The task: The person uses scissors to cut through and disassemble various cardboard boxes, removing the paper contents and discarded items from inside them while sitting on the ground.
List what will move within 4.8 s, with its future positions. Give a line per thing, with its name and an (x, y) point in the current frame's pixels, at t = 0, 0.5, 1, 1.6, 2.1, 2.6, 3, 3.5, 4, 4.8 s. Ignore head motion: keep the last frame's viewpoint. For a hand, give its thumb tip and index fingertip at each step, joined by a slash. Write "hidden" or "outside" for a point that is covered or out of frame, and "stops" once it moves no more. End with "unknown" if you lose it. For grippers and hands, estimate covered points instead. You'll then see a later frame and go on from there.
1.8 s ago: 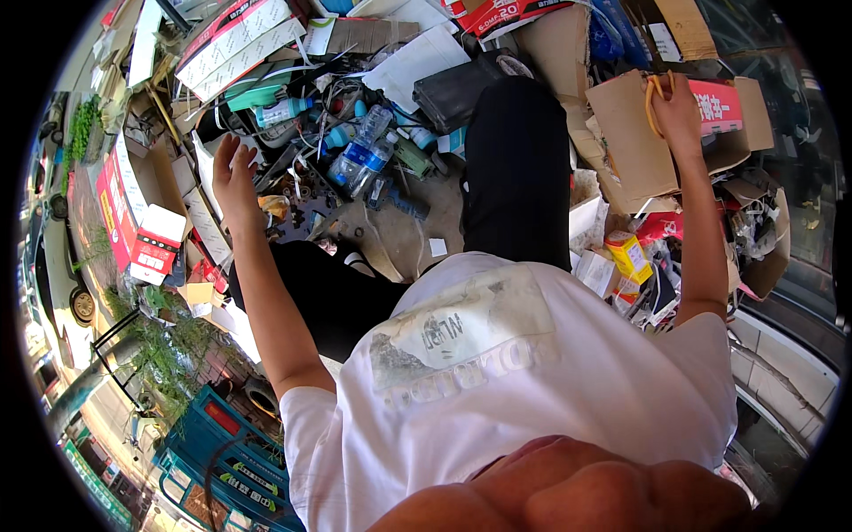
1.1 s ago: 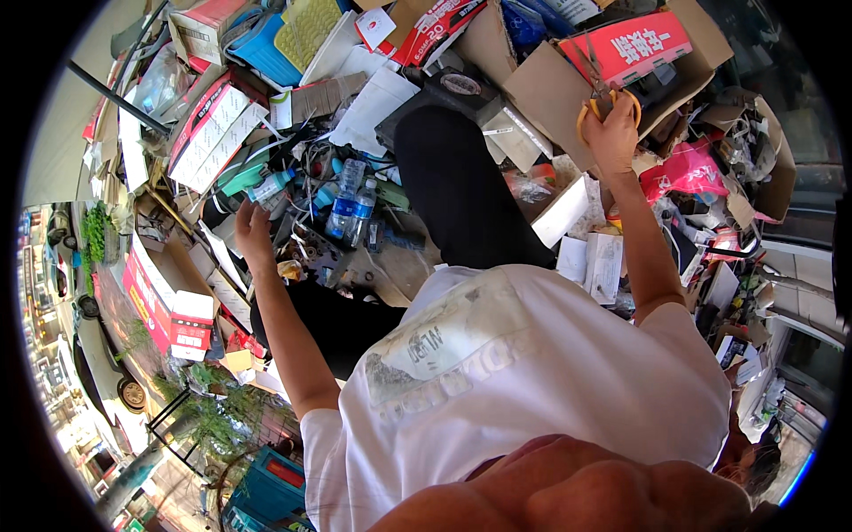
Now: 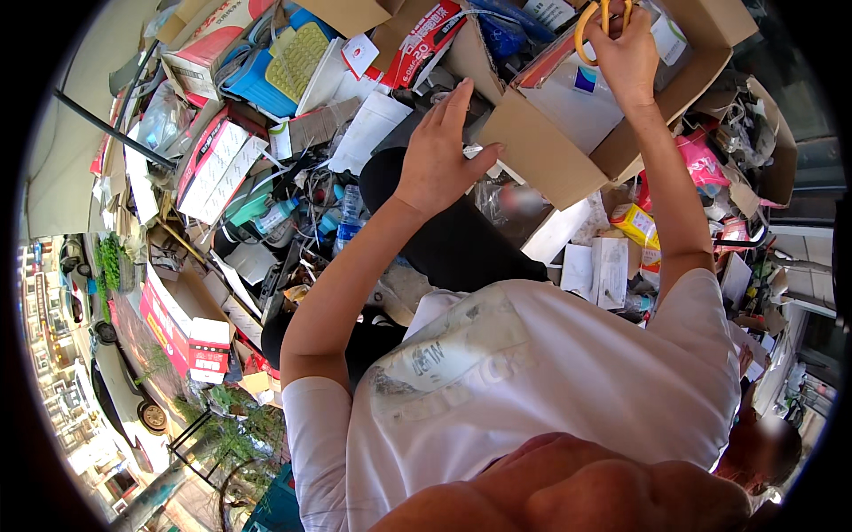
orange-handled scissors: (606, 19) (620, 82) (680, 142) (740, 95) outside (318, 135) (298, 154) (320, 252) (344, 101) (309, 193)
large red printed cardboard box: (606, 90) (622, 96) (615, 108) (603, 47) (284, 151) (268, 254) (267, 268) (276, 262) (258, 288) (273, 280)
clear water bottle with blue label: (588, 80) (588, 80) (588, 80) (576, 85) (289, 138) (300, 254) (307, 267) (318, 272) (340, 151) hidden
small white and green carton: (670, 37) (670, 37) (670, 37) (630, 25) (266, 89) (268, 228) (282, 246) (290, 237) (272, 265) (283, 257)
clear plastic wrapper: hidden hidden (652, 110) outside (381, 68) (240, 198) (249, 222) (264, 212) (252, 234) hidden
left hand: (495, 147)/(469, 81) (528, 90)/(527, 73) (512, 107)/(510, 91) (493, 28)/(475, 23) (113, 245)/(116, 220) (176, 281)/(180, 273) (187, 282)/(195, 281) (213, 266)/(221, 271) (202, 287)/(205, 287) (230, 270)/(229, 274)
right hand: (591, 18)/(612, 14) (593, 90)/(629, 86) (657, 126)/(665, 141) (730, 65)/(731, 63) outside (306, 147)/(307, 144) (290, 175)/(300, 159) (339, 262)/(335, 240) (342, 130)/(350, 105) (272, 186)/(281, 187)

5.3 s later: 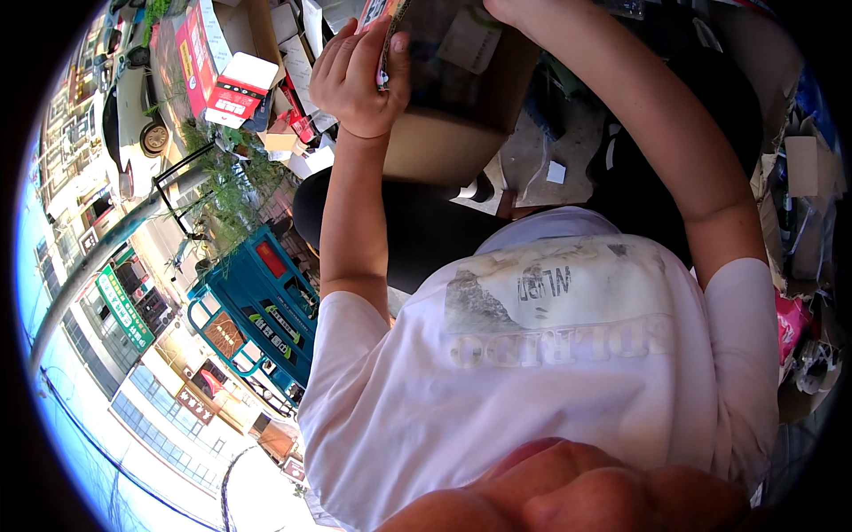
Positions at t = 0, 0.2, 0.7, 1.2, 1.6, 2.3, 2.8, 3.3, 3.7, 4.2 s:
orange-handled scissors: hidden hidden hidden (634, 0) outside (591, 31) (649, 34) outside (593, 8) outside
large red printed cardboard box: (446, 73) (452, 78) (432, 69) (423, 66) (412, 70) (404, 63) (405, 63) (443, 21) (469, 12) outside
small white and green carton: (470, 40) (471, 42) (476, 38) (452, 35) (436, 43) (477, 48) (509, 55) (509, 55) hidden hidden
left hand: (400, 29)/(386, 21) (417, 37)/(404, 25) (361, 62)/(355, 60) (348, 64)/(340, 35) (353, 82)/(354, 40) (356, 48)/(356, 13) (348, 38)/(351, 6) (382, 38)/(375, 2) (464, 68)/(477, 29) (332, 52)/(346, 55)
right hand: outside outside outside outside (542, 0)/outside (593, 33)/(588, 15) (648, 28)/(646, 8) outside/(641, 2) outside outside

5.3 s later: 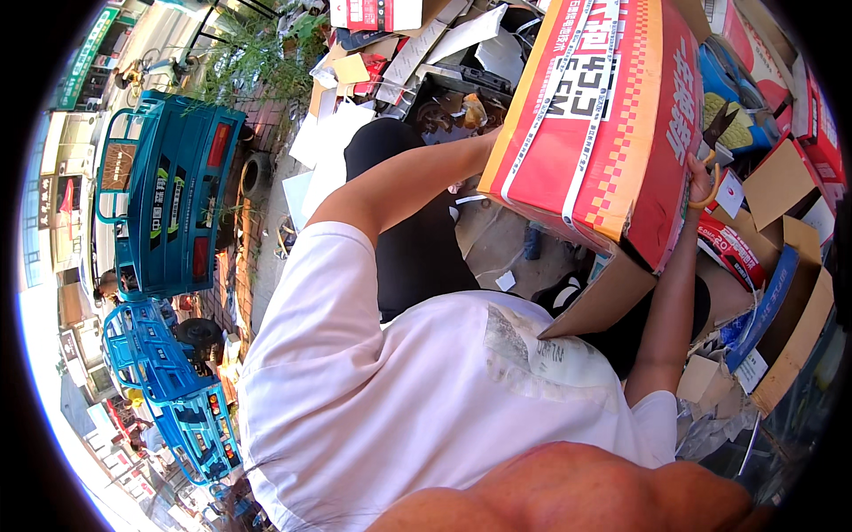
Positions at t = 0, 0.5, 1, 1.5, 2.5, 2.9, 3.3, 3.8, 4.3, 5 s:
orange-handled scissors: (708, 157) (727, 175) (695, 175) (663, 198) (586, 283) (616, 267) (628, 257) (646, 253) stops
large red printed cardboard box: (599, 133) (599, 137) (602, 160) (586, 182) (572, 198) (586, 185) (595, 182) (604, 177) (605, 171) (610, 176)
left hand: (520, 97)/(558, 128) (505, 60)/(551, 89) (537, 104)/(542, 112) (549, 168)/(549, 147) (525, 190)/(512, 200) (543, 173)/(542, 171) (559, 151)/(555, 134) (569, 141)/(571, 119) (564, 147)/(562, 119) (568, 162)/(565, 133)
right hand: (689, 154)/(671, 137) (712, 149)/(706, 134) (679, 173)/(681, 168) (654, 183)/(652, 186) (581, 291)/(597, 283) (606, 278)/(629, 277) (617, 268)/(638, 268) (639, 264)/(659, 261) (636, 247)/(656, 241) (633, 257)/(656, 252)

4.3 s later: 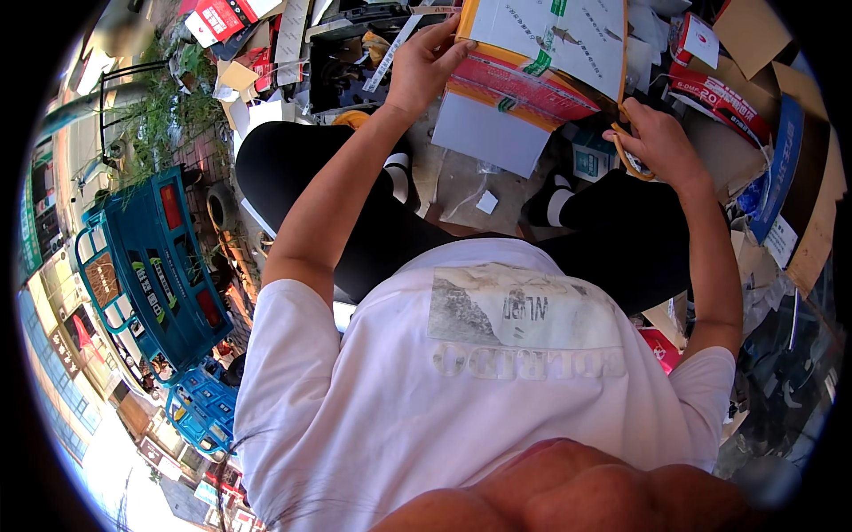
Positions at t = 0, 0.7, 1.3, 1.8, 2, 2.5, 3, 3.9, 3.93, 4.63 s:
orange-handled scissors: (623, 126) (620, 129) (619, 139) (612, 148) (615, 148) (619, 144) (621, 143) (591, 163) (591, 162) (579, 170)
large red printed cardboard box: (535, 56) (545, 59) (553, 65) (553, 69) (556, 69) (563, 71) (567, 71) stops
left hand: (471, 48)/(456, 18) (485, 63)/(469, 31) (493, 80)/(480, 48) (494, 83)/(488, 48) (501, 80)/(497, 46) (501, 80)/(495, 47) (512, 85)/(507, 53) (521, 95)/(526, 64) (523, 96)/(530, 65) (531, 98)/(551, 73)
right hand: (609, 133)/(631, 118) (608, 146)/(636, 132) (605, 145)/(628, 124) (598, 159)/(623, 150) (601, 155)/(626, 138) (609, 147)/(634, 134) (611, 151)/(636, 138) (590, 159)/(591, 189) (588, 159)/(589, 189) (583, 167)/(566, 196)

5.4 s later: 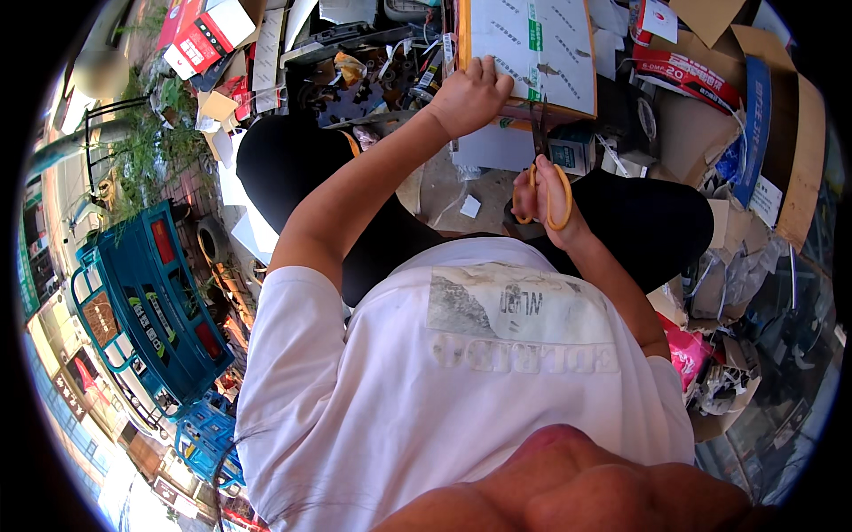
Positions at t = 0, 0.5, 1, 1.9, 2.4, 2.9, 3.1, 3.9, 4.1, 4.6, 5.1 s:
orange-handled scissors: (542, 157) (540, 139) (545, 135) (546, 139) (543, 134) (541, 134) (540, 129) (534, 118) (537, 120) (535, 157) (551, 138)
left hand: (492, 89)/(493, 78) (491, 93)/(493, 83) (492, 91)/(494, 83) (491, 91)/(492, 82) (493, 98)/(496, 84) (499, 93)/(506, 61) (499, 90)/(504, 60) (495, 88)/(502, 57) (494, 90)/(500, 60) (484, 77)/(490, 47) (475, 75)/(482, 48)
right hand: (543, 152)/(523, 183) (530, 138)/(523, 165) (543, 135)/(525, 157) (543, 138)/(525, 162) (537, 132)/(527, 160) (535, 132)/(523, 161) (533, 123)/(522, 153) (533, 106)/(517, 140) (540, 109)/(523, 143) (542, 143)/(521, 185) (556, 119)/(539, 164)

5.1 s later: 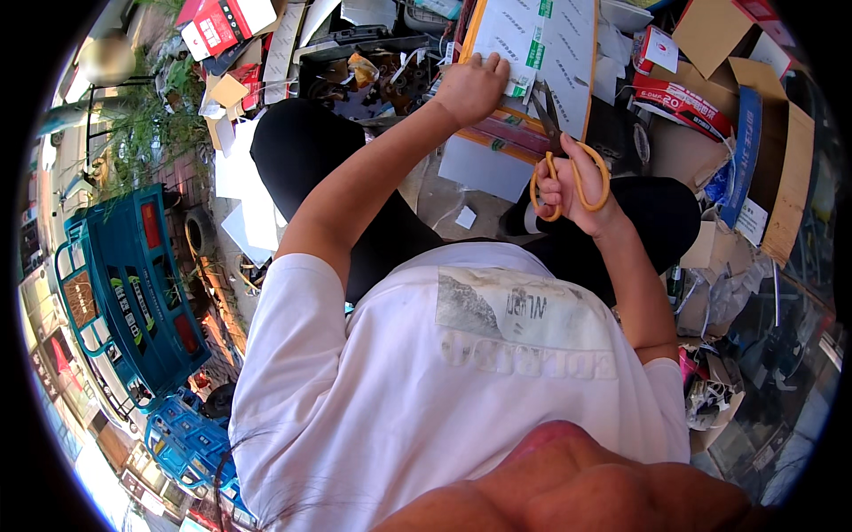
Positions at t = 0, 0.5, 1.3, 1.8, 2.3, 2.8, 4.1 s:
orange-handled scissors: (559, 149) (551, 113) (549, 126) (552, 130) (550, 126) (549, 119) (550, 111)
left hand: (489, 87)/(499, 63) (492, 92)/(501, 65) (495, 94)/(504, 69) (498, 97)/(507, 72) (498, 101)/(507, 74) stops
right hand: (566, 132)/(546, 173) (560, 98)/(537, 133) (556, 110)/(535, 143) (559, 112)/(541, 148) (556, 111)/(537, 144) (553, 101)/(537, 136) (554, 95)/(539, 127)

